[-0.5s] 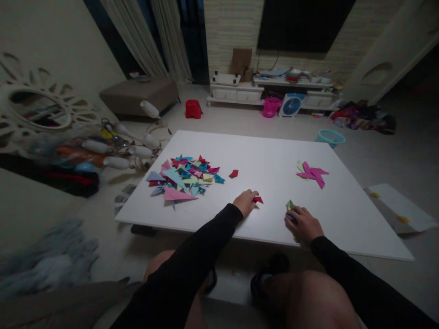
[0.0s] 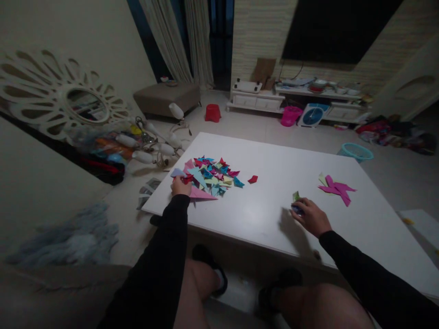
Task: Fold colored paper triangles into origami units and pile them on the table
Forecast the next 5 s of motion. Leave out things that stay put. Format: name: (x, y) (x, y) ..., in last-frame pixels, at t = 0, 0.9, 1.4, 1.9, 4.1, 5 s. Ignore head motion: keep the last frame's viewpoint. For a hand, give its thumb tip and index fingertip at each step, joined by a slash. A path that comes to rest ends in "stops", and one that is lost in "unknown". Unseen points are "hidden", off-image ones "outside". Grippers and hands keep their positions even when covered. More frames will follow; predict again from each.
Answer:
magenta paper pinwheel: (338, 188) (338, 188) (338, 188) (338, 188) (323, 178) (212, 168)
light green paper pinwheel: (322, 180) (322, 180) (322, 180) (322, 180) (317, 176) (203, 169)
small red folded paper: (253, 179) (253, 179) (253, 179) (253, 179) (253, 179) (237, 181)
crimson origami piece: (185, 180) (173, 180) (173, 180) hidden hidden hidden
bunch of green and blue origami pieces: (296, 203) (212, 168) (222, 177) hidden hidden hidden
left hand: (190, 182)/(185, 177) (185, 177)/(182, 174) (188, 177)/(184, 174) (198, 178)/(197, 178) (210, 179)/(213, 175) (207, 175)/(204, 169)
right hand: (290, 210)/(290, 206) (210, 170)/(207, 163) (220, 181)/(220, 175) (193, 165)/(191, 157) (320, 184)/(320, 183) (236, 180)/(238, 180)

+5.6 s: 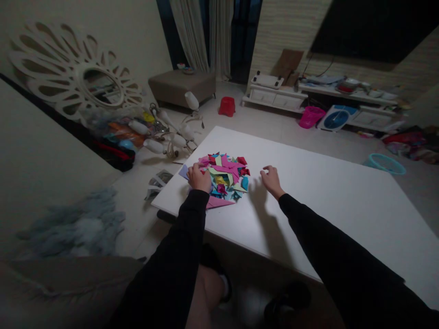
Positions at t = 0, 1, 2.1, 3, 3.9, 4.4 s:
pink paper airplane: (217, 202) hidden (297, 203) (309, 208) (305, 208) (300, 208)
right hand: (261, 171)/(262, 170) (312, 223)/(308, 220) (317, 196)/(314, 200) (337, 204)/(331, 207) (334, 201)/(327, 205) (328, 200)/(323, 204)

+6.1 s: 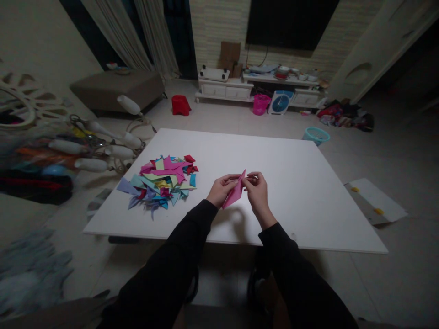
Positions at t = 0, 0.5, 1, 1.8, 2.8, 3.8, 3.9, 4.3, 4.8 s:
pink paper airplane: (235, 191) (242, 195) (240, 194) (248, 195) (236, 168) (251, 176) (251, 176) (241, 178) (229, 185)
left hand: (241, 182)/(241, 176) (243, 190)/(239, 182) (242, 185)/(239, 179) (237, 186)/(238, 182) (236, 181)/(229, 176) (239, 189)/(234, 186) (238, 188)/(233, 186) (225, 184)/(225, 182) (224, 185)/(224, 183)
right hand: (242, 177)/(248, 176) (244, 183)/(241, 182) (244, 180)/(242, 179) (245, 183)/(243, 183) (240, 179)/(243, 183) (252, 174)/(255, 177) (254, 174)/(257, 177) (247, 183)/(250, 177) (236, 187)/(231, 187)

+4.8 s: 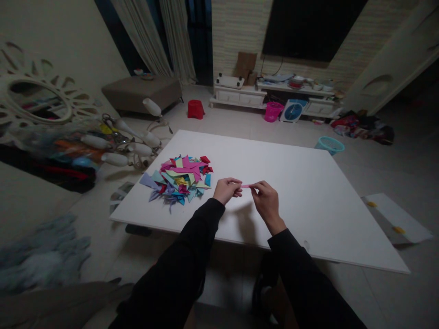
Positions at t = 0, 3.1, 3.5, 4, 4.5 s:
magenta paper pinwheel: (190, 166) (195, 156) (241, 177) (256, 191) (255, 185)
pink paper airplane: (246, 186) (248, 168) stops
left hand: (242, 186)/(242, 184) (212, 168)/(212, 164) (234, 179)/(232, 175) (243, 178)/(249, 188) (251, 186)/(247, 184)
right hand: (253, 189)/(248, 188) (202, 161)/(202, 161) (247, 181)/(253, 176) (264, 194)/(265, 193) (280, 182)/(277, 179)

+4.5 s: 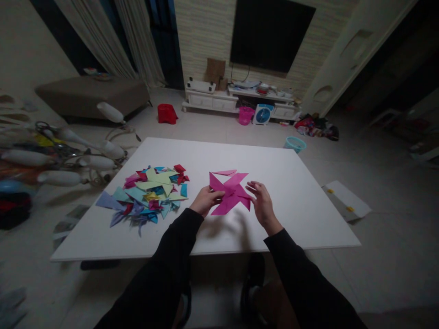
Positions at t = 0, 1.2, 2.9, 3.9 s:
magenta paper pinwheel: (230, 192) (241, 187) (272, 176) (272, 176)
light green paper pinwheel: (157, 180) (157, 180) hidden (240, 192)
left hand: (227, 193)/(224, 191) (221, 184)/(225, 186) unknown
right hand: (254, 185)/(251, 183) (246, 188)/(243, 187) (224, 224)/(222, 223) (248, 186)/(243, 184)

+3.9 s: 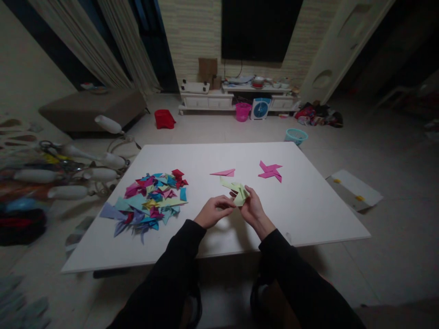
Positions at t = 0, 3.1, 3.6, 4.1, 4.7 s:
light green paper pinwheel: (236, 193) (271, 169) stops
light green paper airplane: (171, 202) (171, 202) (171, 202) (177, 191) (195, 183)
left hand: (235, 210)/(237, 208) (208, 185)/(210, 180) (179, 204)/(178, 200) (178, 193)/(179, 192) (193, 175)/(189, 174)
right hand: (244, 186)/(239, 184) (214, 264)/(212, 257) (217, 256)/(213, 250) (216, 255)/(212, 248) (223, 221)/(220, 221)

